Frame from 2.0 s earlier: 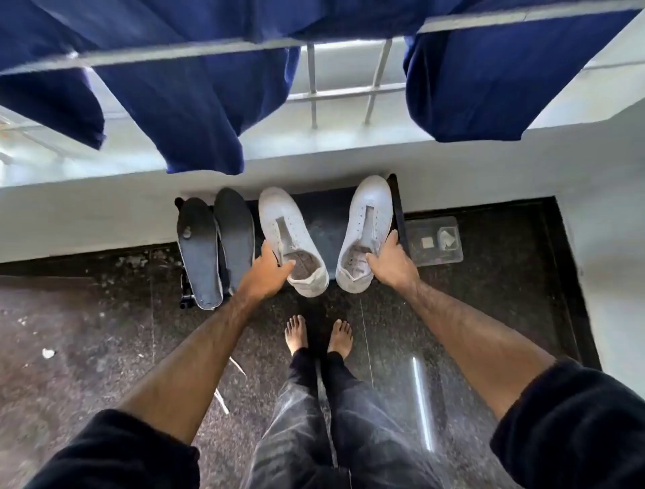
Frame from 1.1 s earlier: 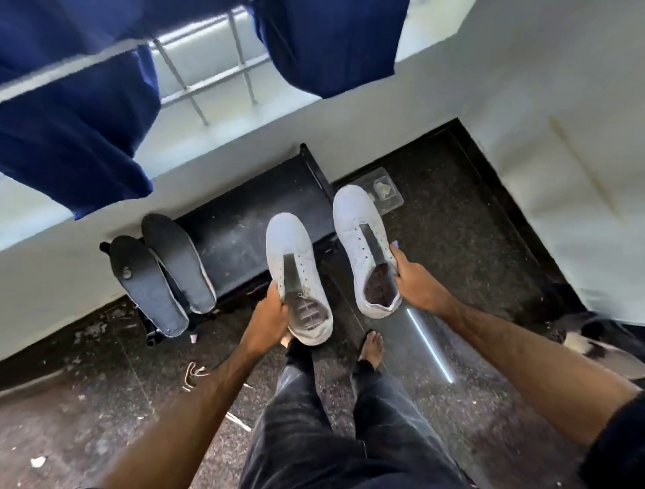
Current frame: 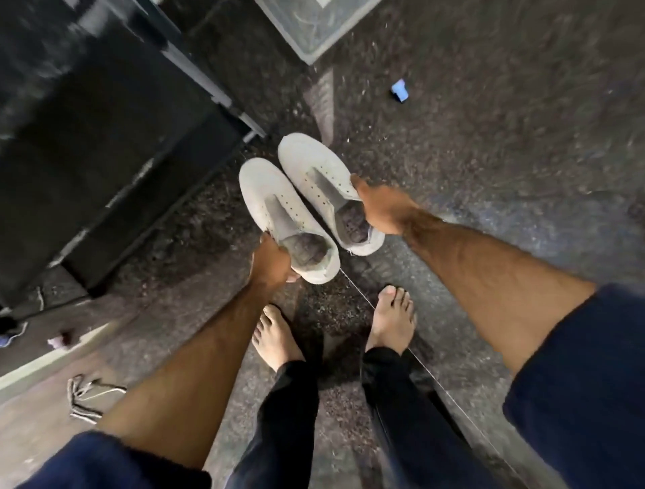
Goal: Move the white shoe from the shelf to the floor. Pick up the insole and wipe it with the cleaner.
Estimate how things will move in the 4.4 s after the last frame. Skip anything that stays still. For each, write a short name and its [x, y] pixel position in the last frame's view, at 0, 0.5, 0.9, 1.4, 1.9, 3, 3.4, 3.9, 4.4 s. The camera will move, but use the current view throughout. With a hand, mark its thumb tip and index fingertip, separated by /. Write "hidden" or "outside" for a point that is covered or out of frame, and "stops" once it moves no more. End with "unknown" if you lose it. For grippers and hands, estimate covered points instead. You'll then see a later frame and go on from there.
white sneaker (left foot): [288, 221] [288, 214] [297, 231] stops
left hand: [285, 261]/[284, 250] [290, 253]/[267, 227] [230, 293]/[189, 219] unknown
right hand: [373, 208]/[354, 171] [353, 214]/[355, 182] [315, 223]/[296, 118] unknown

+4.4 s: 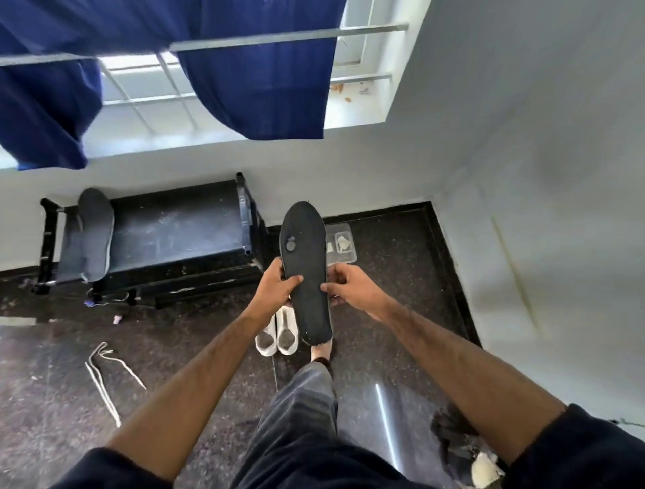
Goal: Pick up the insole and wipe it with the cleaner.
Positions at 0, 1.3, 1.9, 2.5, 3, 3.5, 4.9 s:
dark insole with a pale spot and grey underside: [306, 272] [332, 264] [329, 261] [334, 249] [271, 269] [208, 302] [170, 360]
small white cleaning wipe: [343, 243] [344, 241] [343, 239] [360, 218] [297, 232] [219, 277] [155, 336]
left hand: [298, 279]/[296, 267] [331, 268]/[327, 262] [327, 266]/[325, 261] [330, 257]/[328, 246] [262, 275]/[261, 262] [199, 306]/[197, 288] [167, 349]/[162, 332]
right hand: [326, 289]/[324, 285] [349, 248]/[346, 241] [349, 243]/[344, 237] [362, 223]/[353, 219] [303, 230]/[301, 225] [219, 262]/[220, 260] [164, 337]/[157, 328]

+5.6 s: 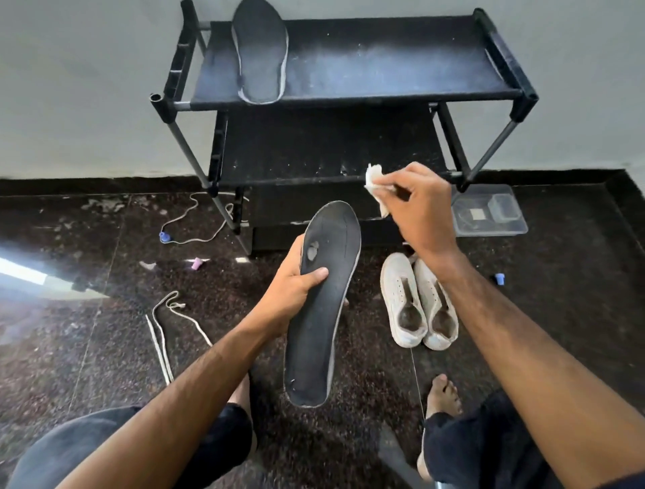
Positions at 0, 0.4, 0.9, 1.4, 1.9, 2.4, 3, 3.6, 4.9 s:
dark insole with a pale spot and grey underside: [321, 302] [331, 302] [330, 305] [326, 299] [317, 296] [318, 293] [336, 285] [334, 304] [321, 262]
small white cleaning wipe: [377, 186] [351, 213] [348, 212] [348, 214] [341, 223] [335, 233] [317, 236] [328, 212] [330, 234]
left hand: [329, 271]/[329, 238] [341, 271]/[341, 227] [345, 272]/[344, 231] [333, 264]/[330, 230] [319, 264]/[316, 230] [317, 270]/[317, 236] [336, 288]/[336, 238] [336, 296]/[345, 246] [291, 239]/[316, 234]
right hand: [376, 187]/[378, 179] [362, 218]/[351, 210] [355, 220]/[351, 216] [355, 225]/[351, 219] [347, 231]/[349, 235] [340, 242]/[339, 243] [326, 244]/[319, 234] [333, 220]/[329, 211] [331, 239]/[338, 247]

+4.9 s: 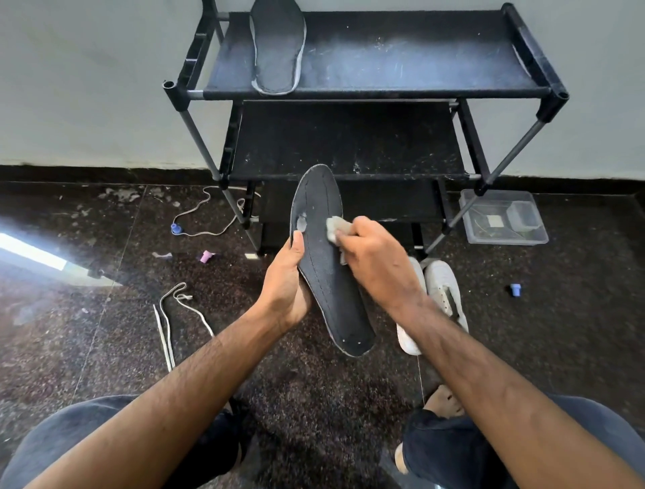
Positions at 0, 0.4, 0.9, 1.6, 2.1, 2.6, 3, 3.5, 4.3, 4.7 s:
dark insole with a pale spot and grey underside: [328, 260] [321, 251] [327, 257] [322, 225] [316, 221] [309, 221] [308, 217] [316, 199] [298, 198] [293, 197]
small white cleaning wipe: [339, 231] [316, 241] [355, 224] [315, 243] [314, 244] [327, 233] [356, 223] [318, 248] [319, 305] [322, 294]
left hand: [298, 234]/[324, 230] [293, 232]/[319, 227] [301, 233]/[321, 225] [299, 230]/[332, 235] [298, 229]/[324, 227] [296, 228]/[314, 219] [294, 228]/[314, 220] [298, 228]/[329, 232] [300, 232]/[311, 216] [295, 231]/[306, 216]
right hand: [339, 236]/[346, 245] [323, 254]/[321, 249] [356, 230]/[352, 230] [320, 257]/[314, 252] [319, 256]/[312, 244] [336, 246]/[337, 244] [361, 237]/[361, 233] [325, 262]/[316, 249] [332, 308]/[319, 302] [335, 299]/[327, 297]

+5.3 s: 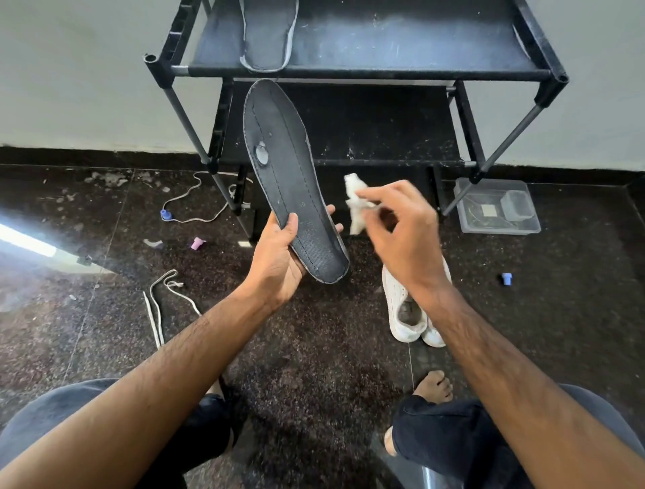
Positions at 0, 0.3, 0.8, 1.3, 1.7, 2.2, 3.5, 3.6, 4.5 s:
dark insole with a pale spot and grey underside: [291, 182] [288, 178] [300, 189] [341, 223] [338, 242] [312, 270] [327, 307] stops
small white cleaning wipe: [356, 200] [352, 241] [366, 229] [349, 198] [367, 206] [367, 199] [338, 216] [356, 203] [324, 234]
left hand: [295, 216]/[305, 200] [290, 215]/[303, 198] [302, 226]/[315, 212] [312, 256]/[329, 210] [328, 234]/[310, 199] [321, 242]/[322, 215] [343, 274]/[344, 212] [347, 278]/[345, 213] [344, 275]/[347, 225]
right hand: [366, 210]/[360, 194] [357, 246]/[356, 249] [366, 233]/[367, 234] [355, 206]/[347, 201] [375, 215]/[366, 208] [377, 204]/[373, 202] [347, 219]/[339, 215] [360, 207]/[353, 201] [334, 237]/[324, 233]

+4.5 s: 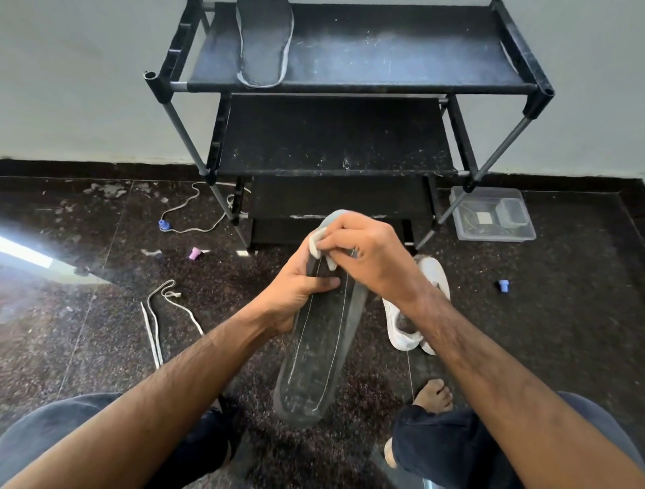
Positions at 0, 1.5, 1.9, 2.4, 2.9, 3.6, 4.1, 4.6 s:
dark insole with a pale spot and grey underside: [322, 319] [327, 283] [326, 274] [322, 267] [320, 268] [317, 250] stops
small white cleaning wipe: [319, 244] [345, 222] [329, 227] [335, 231] [347, 234] [307, 243] [315, 239] [316, 237]
left hand: [340, 284]/[342, 235] [293, 232]/[317, 225] [286, 227]/[312, 220] [279, 222]/[304, 215] [280, 221]/[305, 214] [284, 226]/[318, 226] [281, 222]/[310, 217] [287, 223]/[312, 216]
right hand: [329, 246]/[320, 243] [349, 227]/[348, 223] [337, 236]/[333, 228] [342, 240]/[338, 234] [349, 236]/[348, 238] [317, 255]/[307, 242] [324, 256]/[315, 244] [324, 254]/[316, 238]

